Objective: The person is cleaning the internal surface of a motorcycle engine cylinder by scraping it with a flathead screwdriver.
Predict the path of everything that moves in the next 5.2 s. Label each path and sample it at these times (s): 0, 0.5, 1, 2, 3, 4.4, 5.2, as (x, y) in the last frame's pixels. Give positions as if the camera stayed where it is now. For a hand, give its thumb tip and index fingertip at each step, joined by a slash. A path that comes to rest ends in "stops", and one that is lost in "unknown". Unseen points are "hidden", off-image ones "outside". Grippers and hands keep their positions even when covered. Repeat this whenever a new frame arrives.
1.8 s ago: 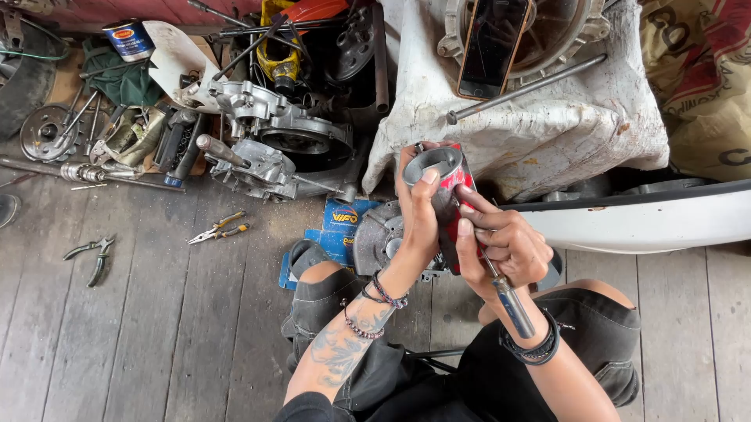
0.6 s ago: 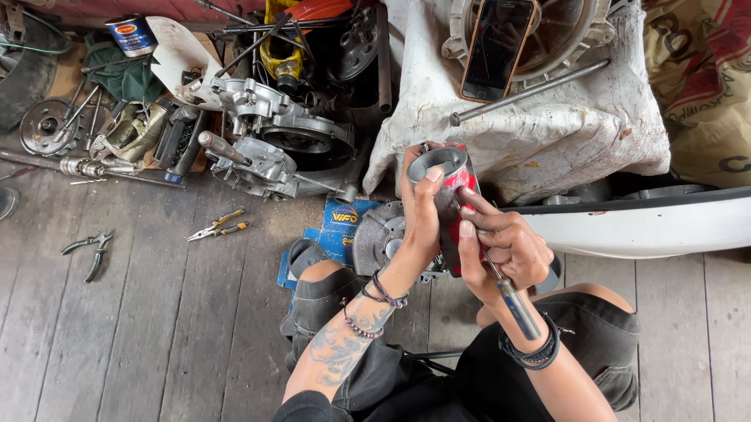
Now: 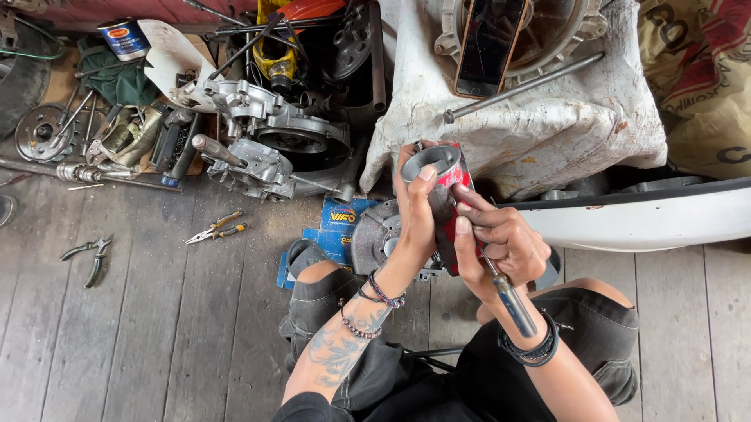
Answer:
flathead screwdriver: (499, 280) (500, 281) (502, 281) (498, 262) (521, 257) (508, 288) (505, 284)
left hand: (432, 169)/(439, 145) (434, 173)/(440, 148) (433, 175)/(440, 150) (445, 167)/(443, 155) (449, 180)/(445, 147) (415, 198)/(443, 145) (416, 196)/(439, 143)
right hand: (460, 214)/(470, 241) (463, 216)/(473, 243) (458, 213)/(472, 240) (460, 193)/(471, 226) (483, 190)/(487, 216) (459, 223)/(476, 244) (458, 220)/(471, 245)

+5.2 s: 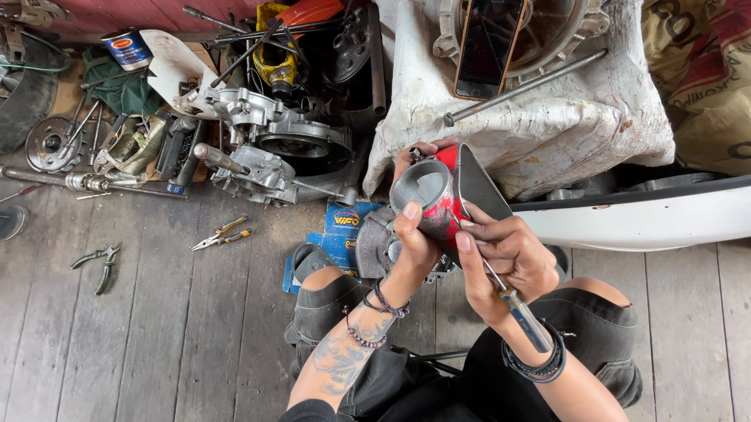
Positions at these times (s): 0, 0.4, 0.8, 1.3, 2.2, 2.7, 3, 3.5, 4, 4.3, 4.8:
flathead screwdriver: (508, 294) (506, 270) (507, 274) (505, 276) (509, 275) (496, 262) (487, 270) (487, 263) (491, 253) (482, 265) (488, 266)
left hand: (415, 207)/(438, 151) (415, 188)/(438, 147) (413, 187)/(431, 152) (418, 188)/(432, 152) (423, 190)/(432, 154) (418, 184)/(428, 155) (418, 181)/(432, 148) (425, 174)/(426, 153) (432, 178)/(433, 151) (420, 170)/(425, 150) (423, 172)/(424, 152)
right hand: (459, 229)/(473, 254) (460, 211)/(474, 237) (461, 213)/(477, 236) (462, 214)/(476, 239) (461, 213)/(475, 239) (453, 201)/(466, 230) (441, 210)/(457, 238) (448, 204)/(462, 230) (460, 192)/(469, 216) (435, 209)/(455, 230) (445, 208)/(462, 228)

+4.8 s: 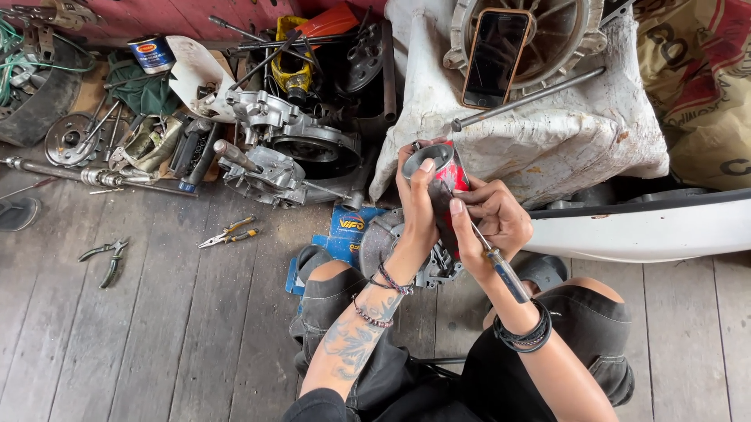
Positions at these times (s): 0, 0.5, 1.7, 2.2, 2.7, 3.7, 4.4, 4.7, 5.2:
flathead screwdriver: (492, 253) (493, 249) (492, 248) (486, 247) (487, 239) stops
left hand: (433, 166)/(434, 149) (441, 169)/(434, 154) (432, 165)/(435, 151) (423, 153)/(428, 147) (428, 158)/(430, 154) (426, 160)/(431, 156) (429, 154)/(420, 151) (429, 156)/(425, 152) (428, 164)/(433, 162)
right hand: (453, 197)/(469, 218) (453, 193)/(468, 215) (461, 184)/(468, 209) (448, 190)/(460, 211) (455, 185)/(464, 205) stops

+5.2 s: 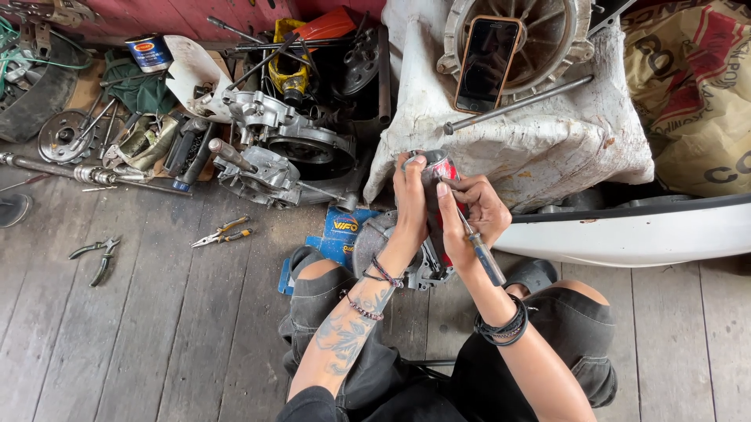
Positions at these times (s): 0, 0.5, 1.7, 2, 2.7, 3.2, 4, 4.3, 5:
flathead screwdriver: (474, 238) (475, 237) (480, 243) (481, 243) (484, 242) (486, 240) (479, 241) (485, 242) (489, 241)
left hand: (420, 165)/(424, 164) (421, 148)/(407, 147) (420, 155)/(425, 152) (422, 157)/(433, 156) (421, 160)/(432, 156) (419, 160)/(431, 156) (417, 160)/(425, 159) (427, 156)/(424, 147) (427, 159)/(411, 148)

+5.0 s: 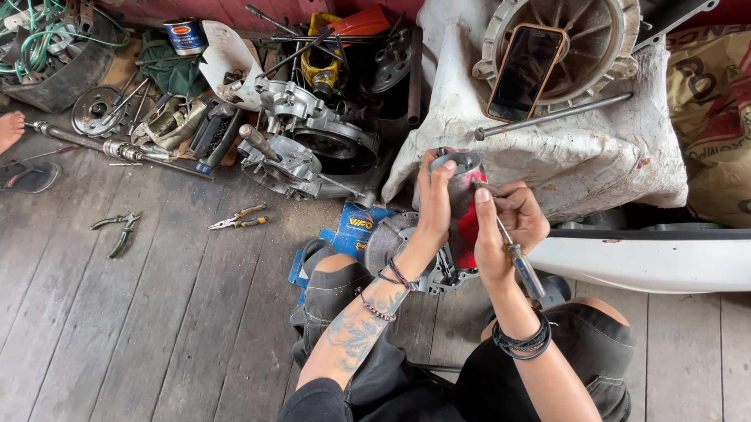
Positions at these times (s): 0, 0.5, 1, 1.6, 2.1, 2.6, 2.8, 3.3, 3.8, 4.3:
left hand: (459, 162)/(440, 151) (457, 170)/(454, 161) (460, 165)/(462, 156) (452, 170)/(451, 157) (455, 170)/(460, 157) (452, 168)/(457, 156) (454, 173)/(451, 157) (456, 173)/(457, 160) (457, 168)/(440, 154) (465, 167)/(466, 154)

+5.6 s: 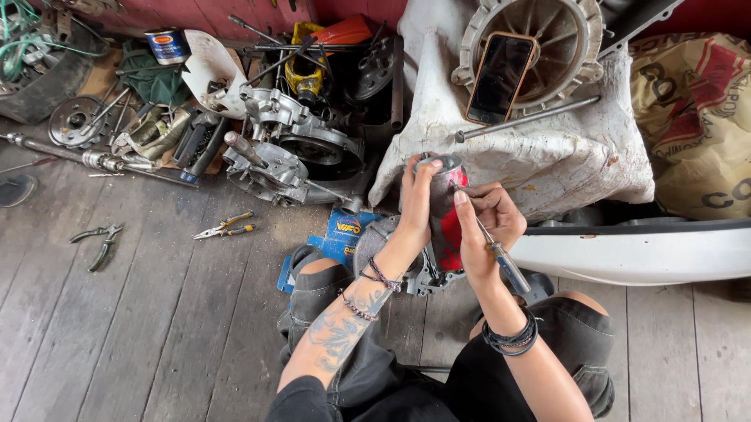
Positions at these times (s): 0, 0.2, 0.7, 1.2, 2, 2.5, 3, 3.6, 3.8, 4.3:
red and grey metal cylinder part: (445, 205) (448, 209) (442, 225) (432, 231) (403, 236) (431, 224) (469, 208) (468, 214) (469, 215) (473, 218)
flathead screwdriver: (495, 249) (505, 244) (504, 244) (503, 259) (472, 243) (504, 242) (556, 232) stops
left hand: (445, 160)/(437, 156) (454, 164)/(445, 161) (436, 174)/(438, 163) (439, 229)/(431, 185) (408, 209)/(383, 219) (396, 169)/(396, 176) (471, 205)/(451, 156) (497, 194)/(493, 190) (501, 203)/(496, 195) (495, 202)/(484, 199)
right hand: (460, 192)/(469, 212) (467, 190)/(475, 214) (451, 203)/(470, 222) (448, 228)/(463, 241) (421, 221)/(436, 234) (452, 215)/(466, 227) (507, 198)/(518, 209) (501, 200)/(513, 214) stops

